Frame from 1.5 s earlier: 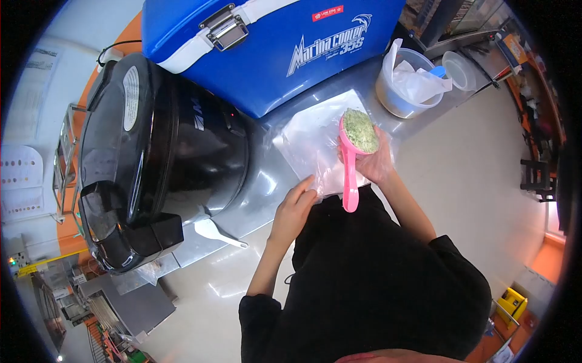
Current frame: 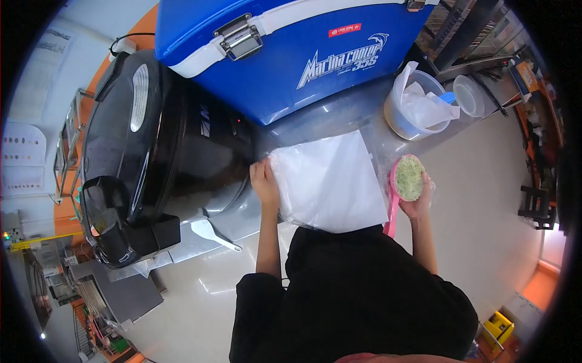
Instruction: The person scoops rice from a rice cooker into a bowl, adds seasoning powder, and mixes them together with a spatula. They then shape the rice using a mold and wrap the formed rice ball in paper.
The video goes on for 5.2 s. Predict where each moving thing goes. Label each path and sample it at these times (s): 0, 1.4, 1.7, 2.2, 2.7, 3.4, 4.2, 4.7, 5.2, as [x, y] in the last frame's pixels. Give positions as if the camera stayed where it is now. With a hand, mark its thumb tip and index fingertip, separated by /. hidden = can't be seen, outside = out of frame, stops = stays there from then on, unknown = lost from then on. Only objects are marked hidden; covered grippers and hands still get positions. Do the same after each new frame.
pink rice mold scoop: [400, 189] [367, 162] [354, 159] [380, 176] [405, 199] [415, 199] [372, 185] [334, 181] [340, 183]
green seasoned rice ball: [409, 178] [373, 146] [361, 147] [389, 164] [418, 189] [425, 188] [374, 172] [354, 173] [333, 175]
white wrapping paper sheet: [327, 183] [329, 184] [292, 189] [238, 228] [303, 189] [317, 191] [307, 184] [312, 188] [308, 189]
plastic pack of wrapping papers: [327, 181] [333, 184] [314, 186] [325, 134] stops
left hand: [267, 162]/[266, 161] [296, 170]/[294, 168] [233, 185]/[225, 186] [158, 286]/[136, 263] [304, 140]/[291, 120] [354, 179]/[349, 156] [352, 204]/[338, 171] [296, 201]/[289, 176] [284, 185]/[268, 174]
right hand: [426, 172]/[409, 162] [389, 138]/[367, 134] [373, 141]/[352, 137] [403, 158]/[384, 149] [431, 186]/[415, 175] [439, 187]/[422, 176] [399, 163]/[379, 154] [321, 191]/[316, 173] [312, 176]/[316, 168]

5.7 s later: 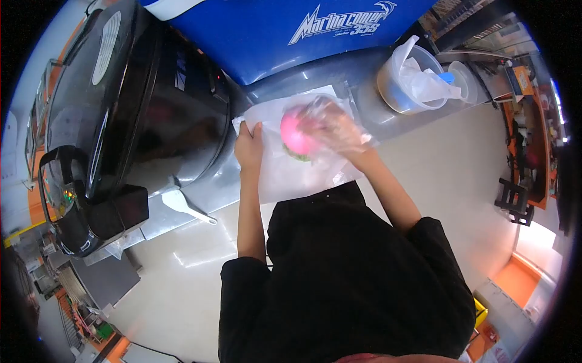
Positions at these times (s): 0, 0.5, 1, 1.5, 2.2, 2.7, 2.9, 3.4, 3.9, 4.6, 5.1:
pink rice mold scoop: [300, 130] [351, 80] [358, 84] stops
white wrapping paper sheet: [296, 159] [293, 156] [296, 148] [300, 146] [297, 149] [298, 149] [299, 150] [304, 149] [303, 165] [303, 165] [300, 148]
left hand: [261, 126]/[251, 131] [264, 192]/[265, 195] [274, 191]/[276, 185] [257, 171]/[256, 178] [273, 130]/[262, 111] [279, 128]/[275, 116] [293, 129]/[289, 109] [291, 143]/[295, 127] [307, 126]/[317, 118] [280, 117]/[279, 100] [280, 125]/[274, 114]
right hand: [313, 128]/[311, 114] [362, 93]/[358, 82] [350, 141]/[349, 119] [350, 133]/[357, 119] [309, 181]/[302, 162] [306, 182]/[299, 161] [307, 182]/[300, 161] [311, 176]/[305, 156] [338, 174]/[323, 148] [433, 74]/[433, 65] [311, 170]/[305, 158]

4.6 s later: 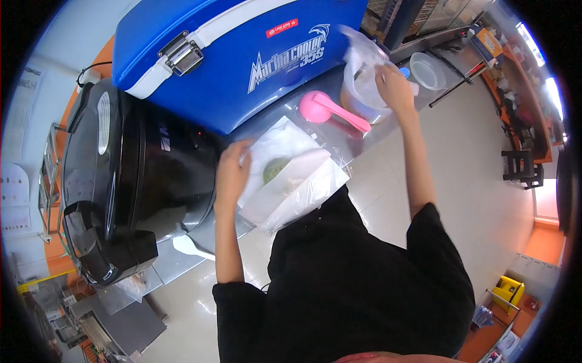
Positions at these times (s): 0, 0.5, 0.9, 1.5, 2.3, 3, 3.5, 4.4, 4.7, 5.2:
white wrapping paper sheet: [282, 177] [273, 180] [271, 182] [265, 186] [265, 172] [269, 166] [266, 173] [273, 168] [273, 166] [274, 156]
left hand: [252, 157]/[249, 143] [259, 164]/[252, 155] [251, 172]/[243, 169] [236, 210]/[242, 212] [256, 183]/[240, 170] [252, 183]/[244, 172] [266, 179]/[252, 153] [242, 167]/[244, 143] [261, 146]/[263, 126] [255, 176]/[259, 171]
right hand: [381, 76]/[380, 67] [291, 197]/[283, 188] [287, 177]/[279, 152] [303, 199]/[299, 193] [283, 202]/[270, 186] [289, 132]/[286, 124] [293, 170]/[288, 172] [311, 171]/[306, 157] [269, 210]/[255, 198] [282, 190]/[271, 185]

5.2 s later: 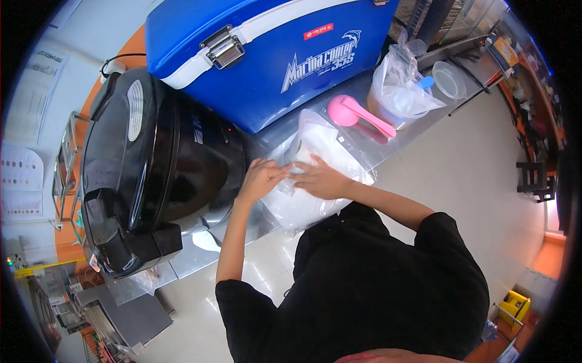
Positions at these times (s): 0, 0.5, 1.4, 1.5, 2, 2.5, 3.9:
green seasoned rice ball: [299, 163] [299, 163] [299, 163] [299, 163] [299, 163] [299, 163] [291, 177]
white wrapping paper sheet: [305, 156] [309, 157] [302, 168] [303, 165] [299, 166] [300, 161] [303, 165]
left hand: [284, 175]/[289, 170] [304, 169]/[296, 143] [291, 169]/[287, 151] [293, 169]/[287, 151] [289, 193]/[286, 185] [282, 173]/[277, 176] [291, 177]/[283, 169]
right hand: [310, 191]/[298, 185] [299, 204]/[291, 202] [313, 156]/[302, 148] [313, 143]/[302, 136] [331, 156]/[315, 147] [326, 154]/[319, 150] [328, 163]/[320, 157]

